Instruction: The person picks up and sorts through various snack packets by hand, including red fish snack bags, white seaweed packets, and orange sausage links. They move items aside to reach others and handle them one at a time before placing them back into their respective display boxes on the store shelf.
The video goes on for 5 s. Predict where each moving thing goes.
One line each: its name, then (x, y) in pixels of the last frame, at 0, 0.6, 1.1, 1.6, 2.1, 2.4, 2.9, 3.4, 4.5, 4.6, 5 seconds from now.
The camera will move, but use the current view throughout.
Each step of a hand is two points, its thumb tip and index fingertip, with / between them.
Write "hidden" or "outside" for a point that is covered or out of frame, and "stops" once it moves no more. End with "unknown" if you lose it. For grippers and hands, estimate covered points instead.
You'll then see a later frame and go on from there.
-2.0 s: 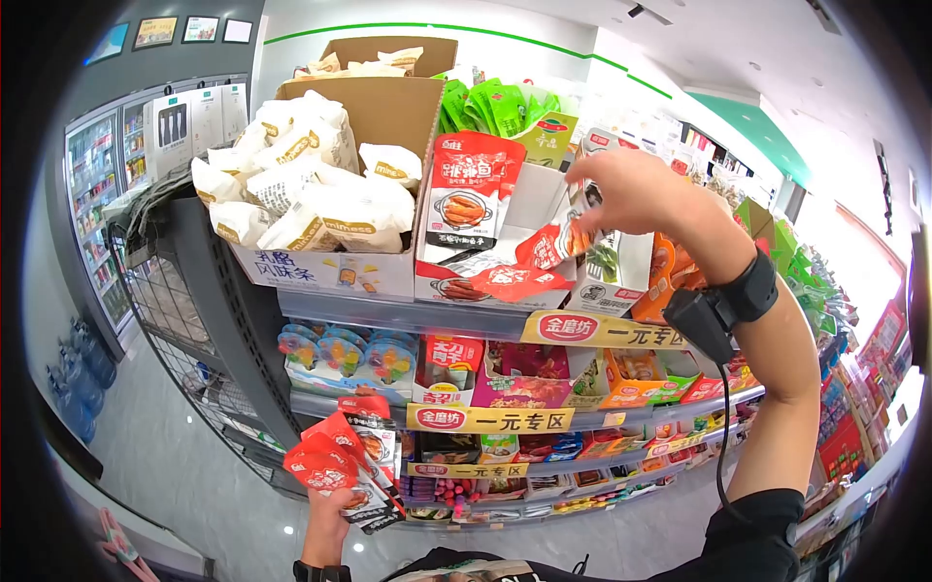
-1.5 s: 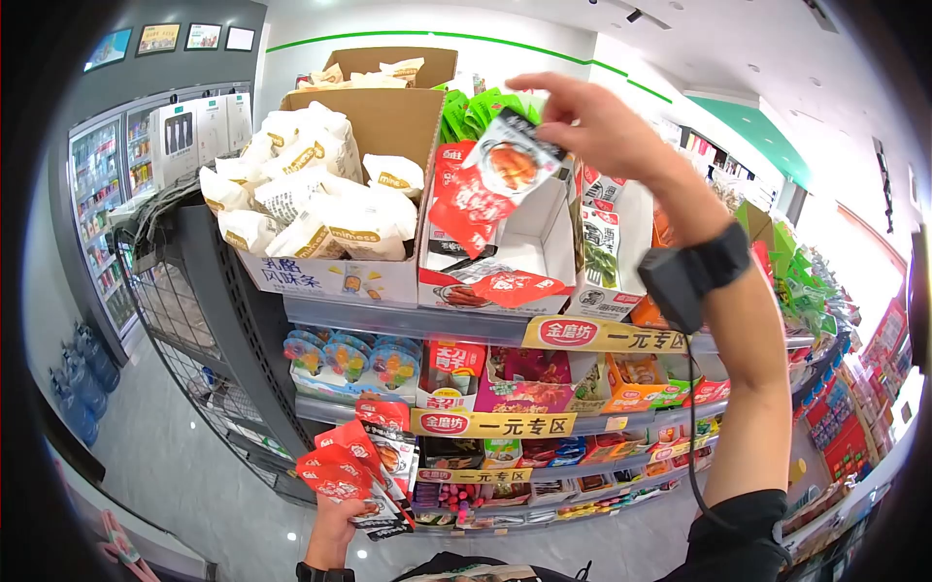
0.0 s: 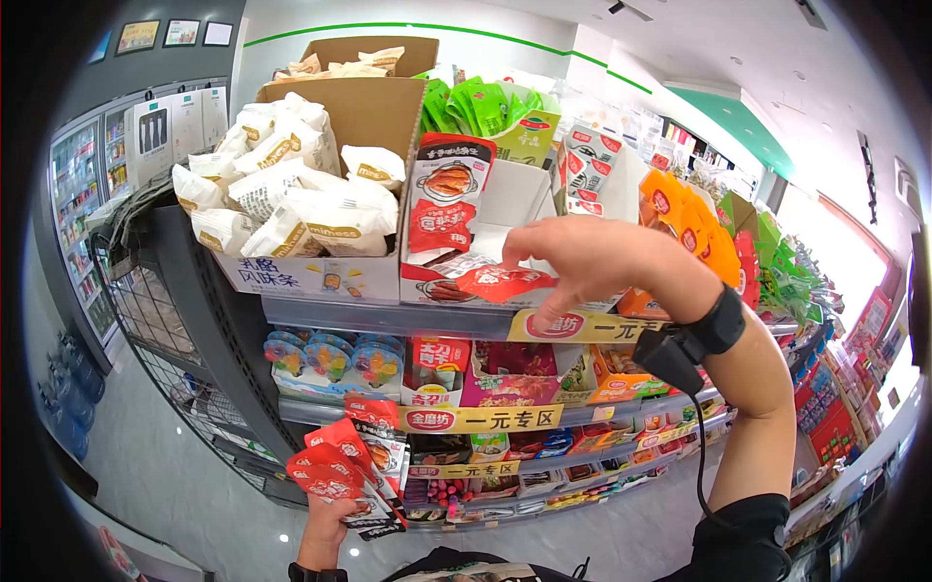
red fish snack packet: (481, 276) (459, 213) (444, 231) (456, 198) (452, 207) (451, 207) (447, 209) (465, 210) (445, 210) (445, 215) (453, 238)
red fish snack packet: (373, 415) (416, 412) (403, 359) (419, 384) (414, 384) (410, 392) (409, 395) (408, 399) (389, 398) (389, 399) (395, 392)
red fish snack packet: (386, 460) (419, 468) (399, 424) (419, 452) (418, 455) (416, 459) (414, 460) (413, 461) (397, 461) (396, 464) (404, 461)
bunch of red fish snack packets: (344, 473) (355, 475) (324, 434) (342, 454) (340, 462) (339, 465) (336, 466) (338, 467) (328, 470) (326, 472) (333, 469)
left hand: (355, 505)/(340, 461) (367, 519)/(354, 455) (334, 484)/(326, 400) (356, 505)/(342, 423) (356, 506)/(345, 420) (350, 513)/(346, 432) (346, 511)/(345, 431) (346, 511)/(347, 436) (329, 508)/(332, 435) (329, 509)/(331, 440) (340, 506)/(338, 434)
right hand: (532, 297)/(526, 258) (494, 192)/(499, 189) (458, 234)/(428, 195) (463, 185)/(472, 151) (466, 172)/(495, 118) (473, 179)/(495, 136) (470, 176)/(486, 141) (484, 166)/(494, 154) (470, 175)/(481, 160) (481, 167)/(497, 145) (475, 249)/(504, 242)

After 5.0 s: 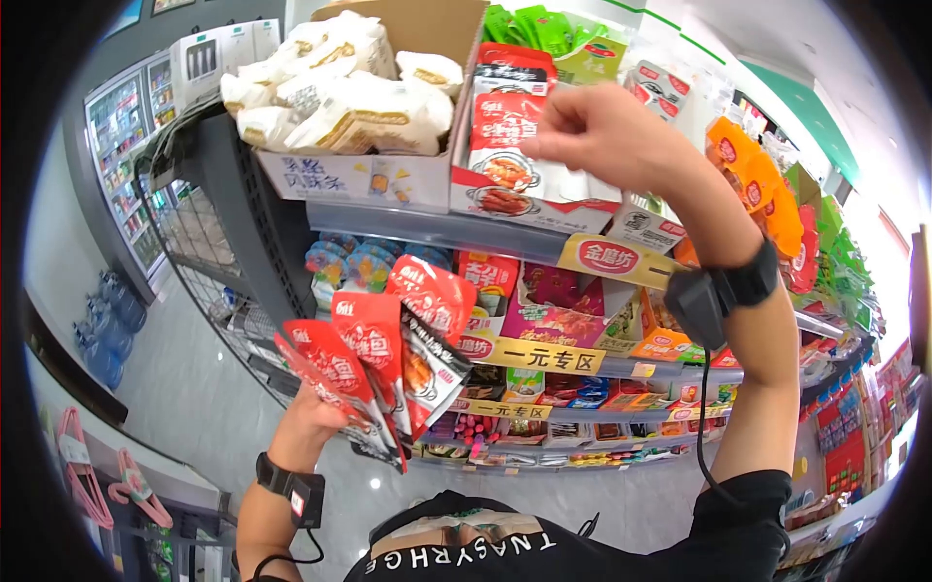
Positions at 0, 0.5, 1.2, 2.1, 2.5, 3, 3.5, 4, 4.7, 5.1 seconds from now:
red fish snack packet: (511, 80) (511, 80) (511, 80) (511, 80) (511, 80) (511, 80) (541, 68) (557, 87) stops
red fish snack packet: (431, 303) (478, 256) (587, 85) (506, 138) (501, 136) (502, 135) (513, 134) (506, 142) stops
red fish snack packet: (430, 378) (485, 355) (475, 339) (476, 348) (479, 351) (478, 356) (524, 336) (555, 321) (508, 285) (544, 268)
bunch of red fish snack packets: (354, 378) (391, 353) (393, 338) (395, 356) (399, 355) (401, 360) (432, 341) (461, 328) (423, 308) (454, 294)
left hand: (352, 416)/(366, 343) (386, 407)/(412, 329) (394, 376)/(406, 309) (394, 382)/(406, 320) (400, 389)/(413, 323) (398, 391)/(412, 333) (430, 380)/(459, 309) (464, 353)/(491, 296) (421, 330)/(447, 281) (451, 336)/(474, 268)
right hand: (530, 151)/(562, 152) (494, 273)/(483, 276) (608, 78)/(605, 76) (518, 162)/(523, 153) (504, 162)/(526, 153) (496, 162)/(506, 148) (503, 144)/(515, 151) (508, 118)/(527, 135) (549, 119)/(586, 98) (533, 264)/(529, 252)

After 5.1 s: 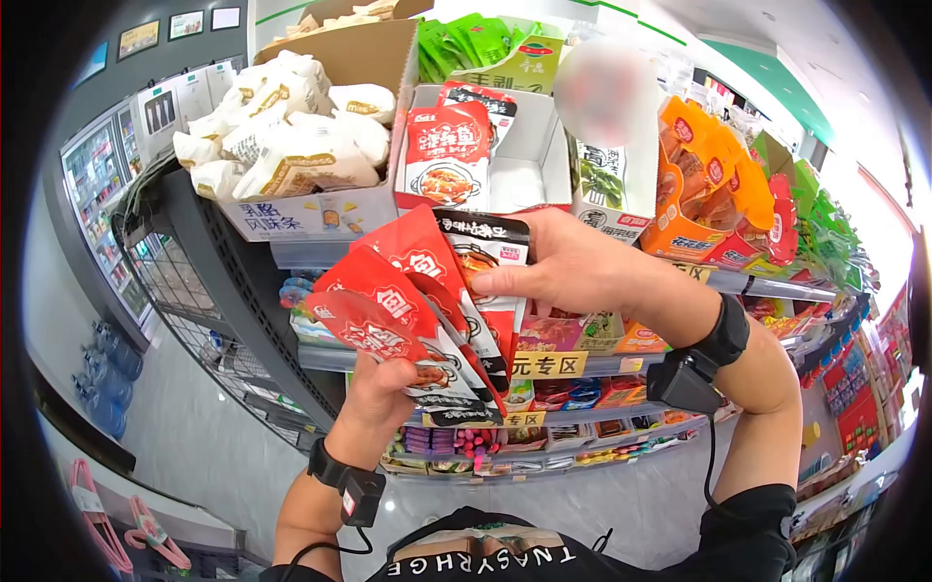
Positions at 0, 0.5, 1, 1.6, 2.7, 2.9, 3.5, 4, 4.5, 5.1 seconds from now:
red fish snack packet: (491, 284) (520, 60) (447, 163) (441, 162) (441, 182) stops
bunch of red fish snack packets: (406, 320) (356, 328) (349, 352) (382, 348) (397, 320) (400, 312) (549, 252) (640, 78) (616, 74) (623, 58)
left hand: (403, 363)/(427, 291) (344, 351)/(364, 302) (345, 382)/(363, 323) (371, 377)/(397, 325) (393, 348)/(414, 285) (399, 343)/(419, 276) (574, 316)/(537, 220) (647, 116)/(613, 41) (638, 124)/(616, 46) (481, 194)/(492, 182)
right hand: (474, 283)/(475, 269) (555, 35)/(556, 43) (462, 145)/(487, 68) (427, 129)/(453, 157) (477, 185)/(508, 137) (492, 242)/(513, 196) (549, 303)/(566, 214) (655, 77)/(640, 29) (607, 78)/(612, 26) (624, 18)/outside

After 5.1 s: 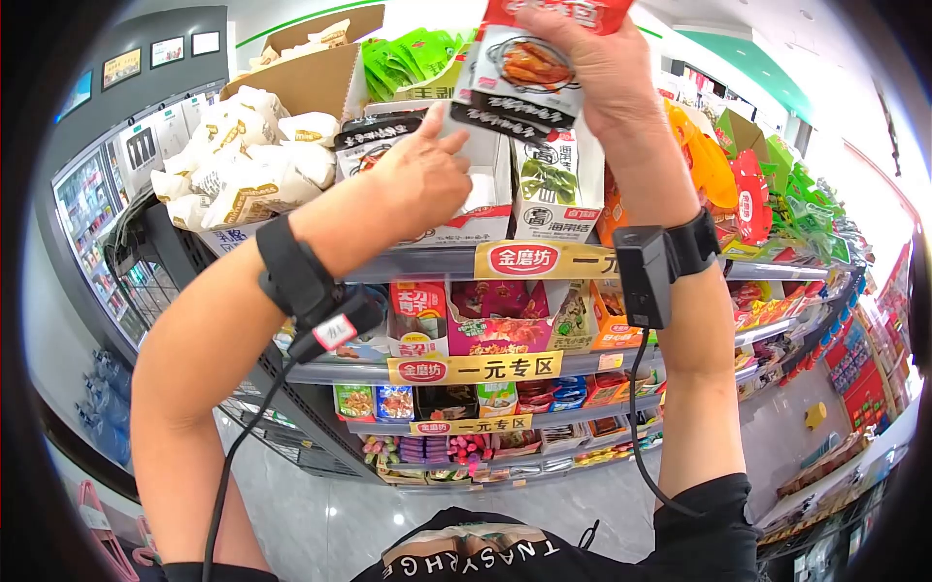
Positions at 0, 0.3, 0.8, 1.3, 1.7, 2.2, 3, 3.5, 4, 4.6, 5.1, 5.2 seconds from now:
red fish snack packet: (370, 157) (370, 157) (370, 157) (370, 157) (370, 157) (370, 157) (392, 176) (399, 186) (394, 178) (386, 178) (380, 179) (377, 178)
bunch of red fish snack packets: (536, 51) (493, 85) (496, 95) (459, 125) (451, 136) (467, 167) stops
left hand: (425, 204)/(437, 191) (408, 223)/(419, 215) (410, 162)/(421, 171) (433, 130)/(430, 88) (435, 160)/(445, 111) (463, 183)/(456, 108) (368, 157)/(389, 117) (397, 182)/(405, 144) (391, 155)/(448, 117) (390, 151)/(416, 136) stops
right hand: (527, 10)/outside (478, 60)/(495, 37) (472, 75)/(503, 50) (440, 118)/(459, 74) (423, 136)/(456, 96) (435, 131)/(438, 102) (448, 172)/(456, 94) (466, 158)/(472, 85) (584, 245)/(591, 214) (593, 304)/(596, 282) (602, 326)/(605, 306) (603, 329)/(608, 312)

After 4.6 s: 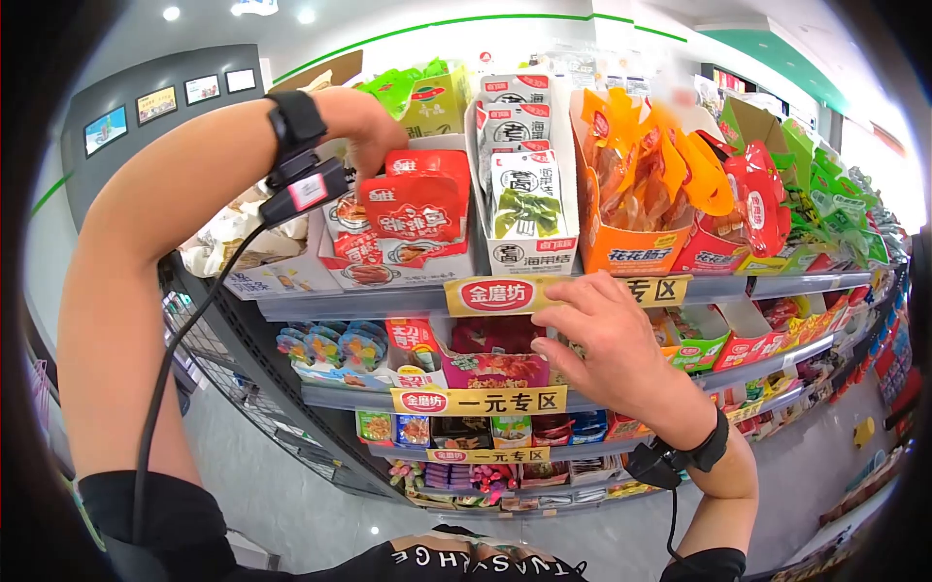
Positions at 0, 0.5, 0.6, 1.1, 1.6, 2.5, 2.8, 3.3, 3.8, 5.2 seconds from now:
left hand: (361, 198)/(392, 178) (361, 197)/(389, 178) (358, 196)/(395, 178) (359, 192)/(386, 176) (368, 193)/(397, 172) (349, 218)/(390, 170) (325, 226)/(368, 173) (332, 241)/(366, 174) (337, 226)/(372, 164) (344, 214)/(367, 198)
right hand: (550, 345)/(549, 321) (568, 367)/(571, 345) (570, 371)/(575, 351) (580, 389)/(580, 372) outside unknown

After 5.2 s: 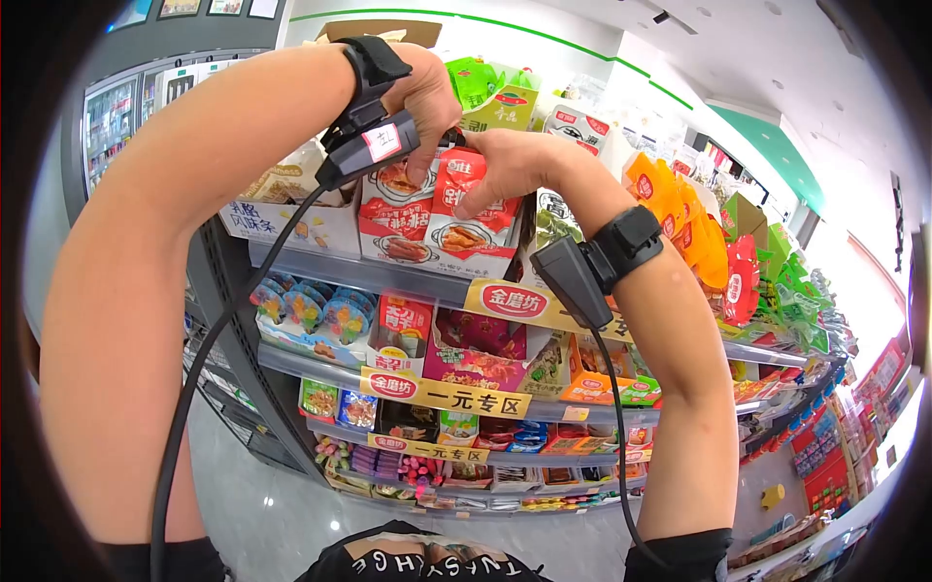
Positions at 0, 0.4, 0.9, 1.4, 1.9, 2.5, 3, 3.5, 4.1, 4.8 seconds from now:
bunch of red fish snack packets: (470, 208) (478, 205) (479, 206) (479, 205) (480, 206) (484, 204) (485, 202) (488, 194) stops
left hand: (408, 182)/(425, 174) (429, 184)/(438, 145) (400, 188)/(453, 133) (425, 200)/(456, 128) (414, 173)/(432, 126) (407, 194)/(417, 151) (408, 185)/(442, 125) (409, 187)/(435, 127) (435, 349)/(496, 313) (506, 234)/(543, 208)
right hand: (468, 216)/(466, 163) (475, 212)/(482, 153) (494, 174)/(500, 123) (528, 149)/(530, 134) (468, 144)/(464, 123) (458, 135)/(452, 115) (454, 121)/(460, 123) (447, 131)/(459, 129) (568, 156)/(568, 156) (543, 220)/(567, 199)

